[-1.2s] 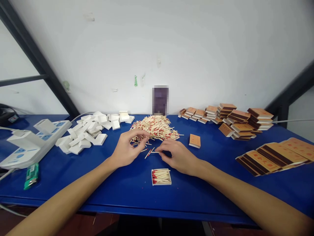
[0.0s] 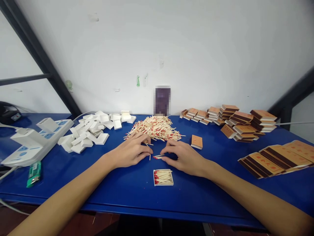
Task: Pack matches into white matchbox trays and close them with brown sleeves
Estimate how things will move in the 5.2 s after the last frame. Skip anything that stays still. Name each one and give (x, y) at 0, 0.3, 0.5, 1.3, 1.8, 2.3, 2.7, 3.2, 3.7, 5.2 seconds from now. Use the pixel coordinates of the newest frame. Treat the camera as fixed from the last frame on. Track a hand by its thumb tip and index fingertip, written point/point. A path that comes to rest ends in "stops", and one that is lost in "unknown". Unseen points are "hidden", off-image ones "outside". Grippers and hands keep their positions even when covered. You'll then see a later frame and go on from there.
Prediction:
small bunch of red-tipped matches: (159, 157) (162, 160) (161, 160) (158, 163) (159, 164) (158, 157) (158, 157) (160, 158) (160, 158) (160, 155)
single red-tipped matchstick: (150, 156) (155, 155) (156, 153) hidden hidden hidden hidden hidden hidden hidden
left hand: (150, 153)/(152, 155) (151, 152)/(151, 153) (155, 152)/(154, 154) (152, 152)/(150, 154) (153, 153)/(152, 152) (144, 140)/(150, 139) (144, 143)/(149, 143) (145, 143)/(145, 144) (155, 152)/(156, 154) (158, 159)/(157, 156)
right hand: (164, 158)/(160, 155) (166, 161)/(168, 163) (166, 160)/(166, 163) (164, 163)/(162, 164) (165, 166)/(165, 168) (162, 157)/(160, 155) (162, 159)/(160, 159) (165, 159)/(163, 161) (165, 158)/(162, 159) (163, 156)/(159, 156)

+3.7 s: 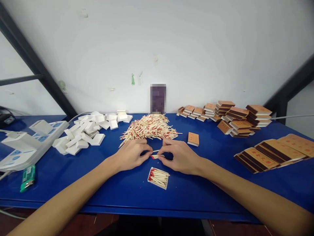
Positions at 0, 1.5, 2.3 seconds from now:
left hand: (151, 151)/(152, 152) (154, 158)/(153, 155) (152, 154)/(150, 156)

